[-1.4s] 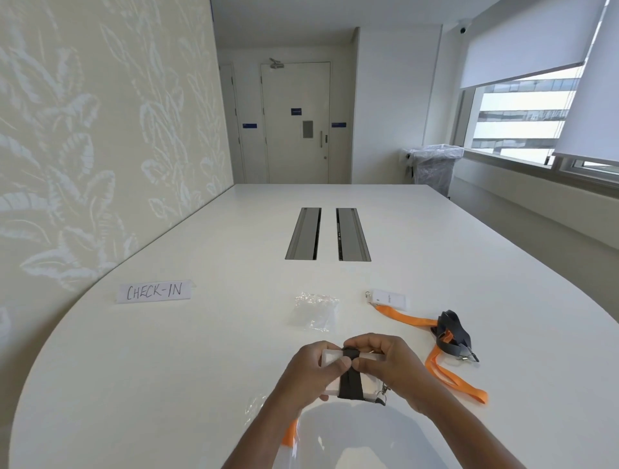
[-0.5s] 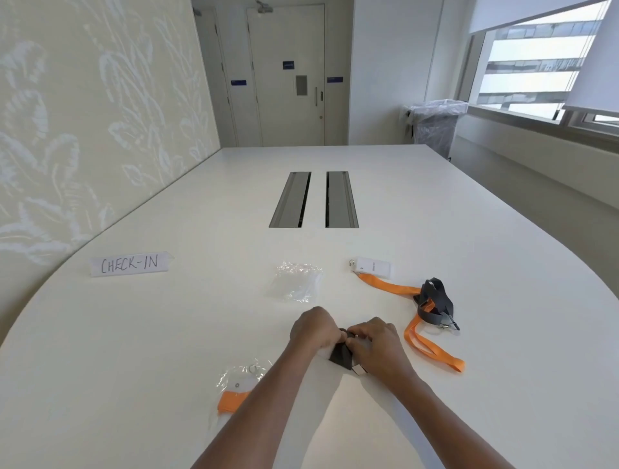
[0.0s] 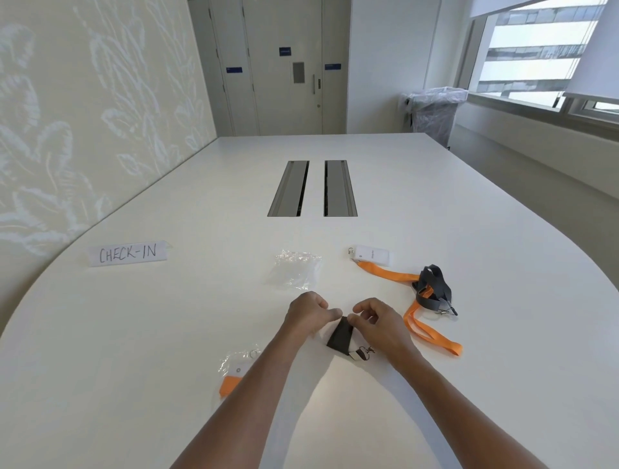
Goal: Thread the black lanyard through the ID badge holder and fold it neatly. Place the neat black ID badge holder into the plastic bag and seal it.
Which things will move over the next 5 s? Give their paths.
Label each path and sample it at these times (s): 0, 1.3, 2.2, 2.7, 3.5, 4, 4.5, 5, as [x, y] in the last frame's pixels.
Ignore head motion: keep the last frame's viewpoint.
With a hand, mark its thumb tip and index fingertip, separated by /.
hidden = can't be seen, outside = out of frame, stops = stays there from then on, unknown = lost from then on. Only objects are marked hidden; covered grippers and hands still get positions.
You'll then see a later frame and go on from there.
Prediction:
clear plastic bag: [295, 271] [302, 269] [302, 260] [326, 300] [341, 310] [364, 299] [358, 296] [365, 299]
left hand: [340, 310]/[325, 308] [300, 278]/[294, 272] [290, 276]/[294, 273] [312, 326]/[322, 322] [358, 325]/[359, 318] [367, 310]/[362, 304] [360, 300]/[360, 306] [359, 307]/[361, 315]
right hand: [350, 314]/[355, 312] [322, 286]/[310, 276] [343, 259]/[327, 274] [356, 302]/[354, 309] [362, 316]/[364, 324] [368, 303]/[359, 312] [361, 298]/[355, 306] [368, 303]/[365, 312]

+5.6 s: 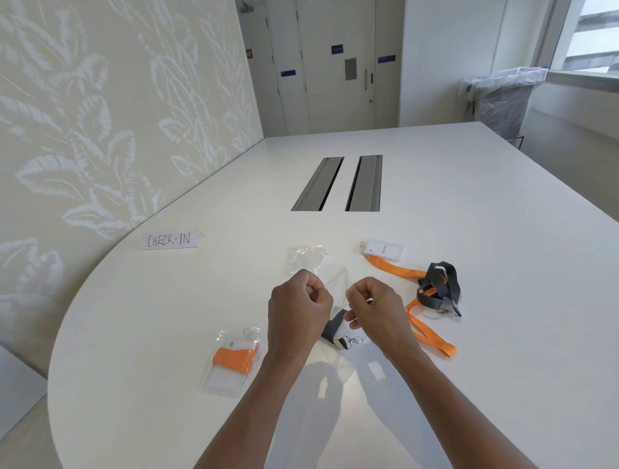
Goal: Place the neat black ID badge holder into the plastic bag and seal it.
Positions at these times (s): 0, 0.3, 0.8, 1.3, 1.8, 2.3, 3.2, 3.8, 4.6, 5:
ID badge holder wrapped in black lanyard: [336, 328] [336, 328] [336, 328] [336, 328] [336, 328] [333, 325] [333, 323] [338, 318] [342, 303] [336, 298]
clear plastic bag: [336, 288] [338, 291] [338, 296] [334, 299] [327, 300] [307, 303] [310, 319] [312, 323] [309, 313] [305, 301]
left hand: [319, 292]/[320, 297] [320, 296]/[320, 300] [350, 313]/[340, 274] [353, 333]/[340, 261] [336, 318]/[333, 270] [313, 316]/[309, 271] [314, 335]/[316, 296] [315, 339]/[317, 301] [312, 323]/[310, 287] [317, 317]/[309, 278]
right hand: [350, 291]/[350, 297] [352, 282]/[351, 286] [356, 282]/[351, 287] [339, 284]/[341, 287] [351, 279]/[342, 283] [329, 328]/[355, 303] [332, 325]/[349, 316] [338, 324]/[350, 318] [344, 300]/[343, 295] [339, 295]/[343, 291]

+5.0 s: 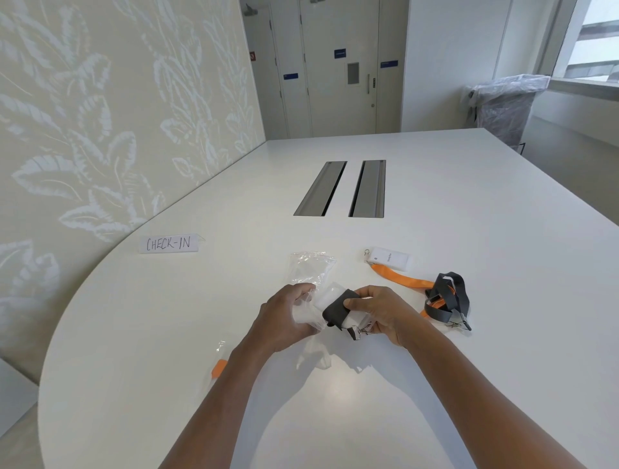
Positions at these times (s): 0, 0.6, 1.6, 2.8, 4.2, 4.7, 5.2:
ID badge holder wrapped in black lanyard: [340, 308] [337, 312] [340, 307] [335, 323] [333, 338] [333, 333] [331, 326]
clear plastic bag: [309, 311] [310, 312] [303, 318] [323, 330] [322, 340] [318, 330] [322, 329]
left hand: [321, 329]/[314, 288] [327, 330]/[316, 288] [315, 336]/[308, 293] [340, 356]/[331, 304] [317, 321]/[317, 327] [324, 328]/[325, 331] [323, 310]/[328, 310]
right hand: [345, 306]/[348, 302] [345, 306]/[338, 302] [346, 304]/[348, 293] [341, 317]/[346, 310] [335, 332]/[345, 324] [336, 326]/[346, 322] [334, 320]/[345, 315]

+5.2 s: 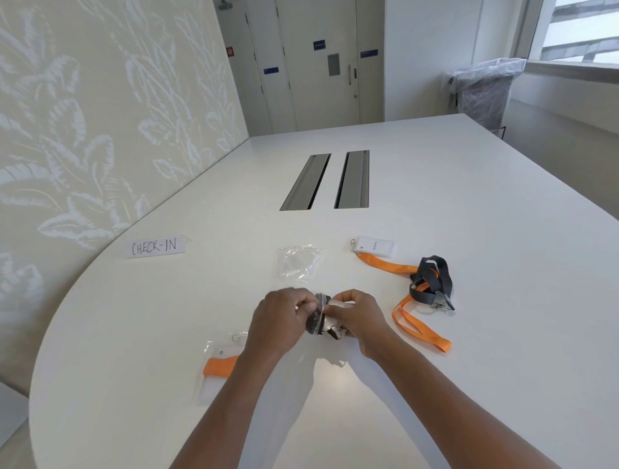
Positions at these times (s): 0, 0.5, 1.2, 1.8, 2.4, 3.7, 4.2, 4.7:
ID badge holder wrapped in black lanyard: [318, 315] [315, 332] [316, 286] [317, 282] [317, 277] [322, 301] [325, 299] [329, 304]
clear plastic bag: [309, 319] [295, 337] [312, 290] [315, 282] [316, 276] [322, 300] [325, 299] [329, 303]
left hand: [310, 300]/[315, 301] [315, 311]/[315, 313] [301, 270]/[307, 271] [297, 266]/[305, 267] [302, 267]/[300, 256] [305, 279]/[310, 277] [309, 276]/[312, 273] [308, 278]/[308, 281]
right hand: [322, 310]/[332, 305] [320, 321]/[323, 307] [319, 269]/[323, 262] [351, 240]/[336, 253] [325, 281]/[331, 258] [342, 288]/[341, 284] [351, 277]/[345, 280] [345, 280]/[342, 287]

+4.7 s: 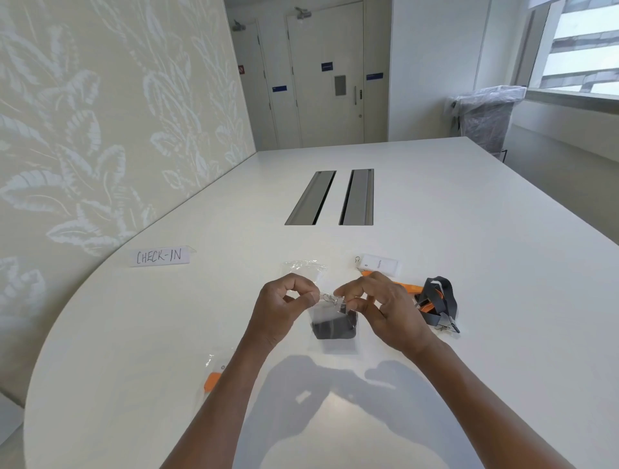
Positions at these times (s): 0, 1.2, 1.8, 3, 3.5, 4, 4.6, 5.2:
ID badge holder wrapped in black lanyard: [335, 322] [332, 324] [331, 326] [333, 332] [337, 329] [345, 339] stops
clear plastic bag: [335, 321] [332, 322] [331, 324] [333, 327] [337, 329] [345, 337] [338, 335] [343, 340]
left hand: [315, 295]/[315, 298] [317, 301]/[315, 304] [330, 309]/[329, 309] [324, 303]/[329, 290] [331, 300]/[334, 297] [332, 301]/[332, 308] [330, 301]/[330, 306] [328, 305]/[329, 310]
right hand: [352, 298]/[349, 306] [342, 312]/[345, 312] [345, 315]/[353, 311] [345, 304]/[349, 280] [346, 301]/[347, 303] [339, 308]/[346, 300] [345, 301]/[346, 309] [345, 304]/[353, 300]

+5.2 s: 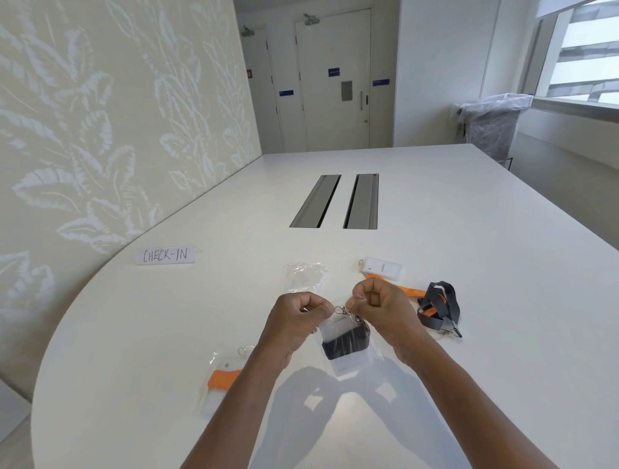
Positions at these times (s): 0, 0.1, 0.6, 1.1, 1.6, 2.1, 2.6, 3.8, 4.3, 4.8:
ID badge holder wrapped in black lanyard: [345, 340] [344, 341] [347, 336] [346, 345] [354, 341] [348, 343] [339, 342] [335, 344] [336, 345] [322, 350]
clear plastic bag: [346, 340] [345, 341] [347, 337] [347, 344] [355, 340] [350, 341] [340, 342] [336, 345] [337, 346] [322, 346]
left hand: [332, 306]/[332, 311] [331, 306]/[331, 311] [333, 301]/[333, 308] [334, 305]/[335, 313] [332, 302]/[333, 305] [321, 307]/[322, 315] [332, 306]/[333, 307] [339, 306]/[337, 313] [337, 305]/[336, 313] [290, 298]/[289, 295]
right hand: [348, 305]/[356, 301] [348, 305]/[356, 299] [348, 298]/[349, 298] [341, 305]/[344, 311] [350, 300]/[351, 307] [344, 302]/[346, 310] [344, 303]/[345, 310] [349, 309]/[350, 313] [347, 306]/[347, 311] [326, 321]/[330, 326]

